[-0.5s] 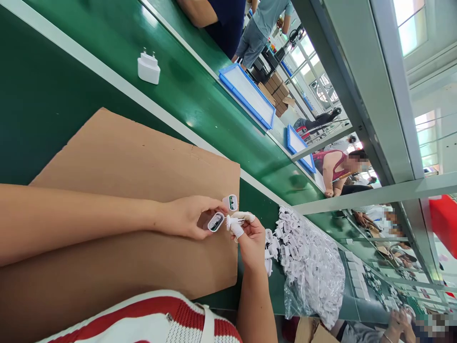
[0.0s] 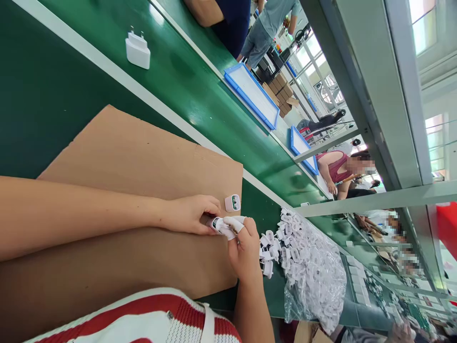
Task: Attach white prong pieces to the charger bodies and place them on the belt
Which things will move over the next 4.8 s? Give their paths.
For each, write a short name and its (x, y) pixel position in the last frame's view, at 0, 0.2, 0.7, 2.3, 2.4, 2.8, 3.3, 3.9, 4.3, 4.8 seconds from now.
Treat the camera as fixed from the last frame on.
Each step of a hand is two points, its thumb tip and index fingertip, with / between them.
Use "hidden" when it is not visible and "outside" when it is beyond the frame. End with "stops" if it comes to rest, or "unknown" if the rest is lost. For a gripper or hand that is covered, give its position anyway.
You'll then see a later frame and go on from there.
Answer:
white charger body: (214, 224) (212, 223) (209, 220) (256, 287) (261, 300) (268, 192) (258, 155) (240, 143) stops
white prong piece: (221, 226) (218, 223) (213, 221) (273, 296) (277, 312) (278, 191) (265, 150) (249, 137) stops
white charger body: (232, 203) (232, 203) (232, 203) (232, 203) (232, 203) (232, 203) (232, 203) (235, 216) (230, 221) (226, 221)
white prong piece: hidden hidden hidden hidden hidden hidden (261, 243) (250, 240) (238, 225) (233, 223)
left hand: (217, 233)/(218, 229) (218, 234)/(216, 230) (219, 233)/(212, 228) (224, 239)/(224, 229) (223, 243)/(221, 232) (248, 172)/(242, 161) (248, 153)/(249, 135) (237, 231)/(235, 218) (235, 238)/(227, 227) (234, 233)/(222, 226)
right hand: (233, 229)/(223, 220) (229, 228)/(222, 219) (229, 228)/(220, 220) (225, 230)/(233, 211) (234, 234)/(243, 217) (269, 249)/(270, 239) (255, 241)/(266, 238) (249, 239)/(254, 233) (243, 241)/(238, 219) (242, 233)/(234, 218)

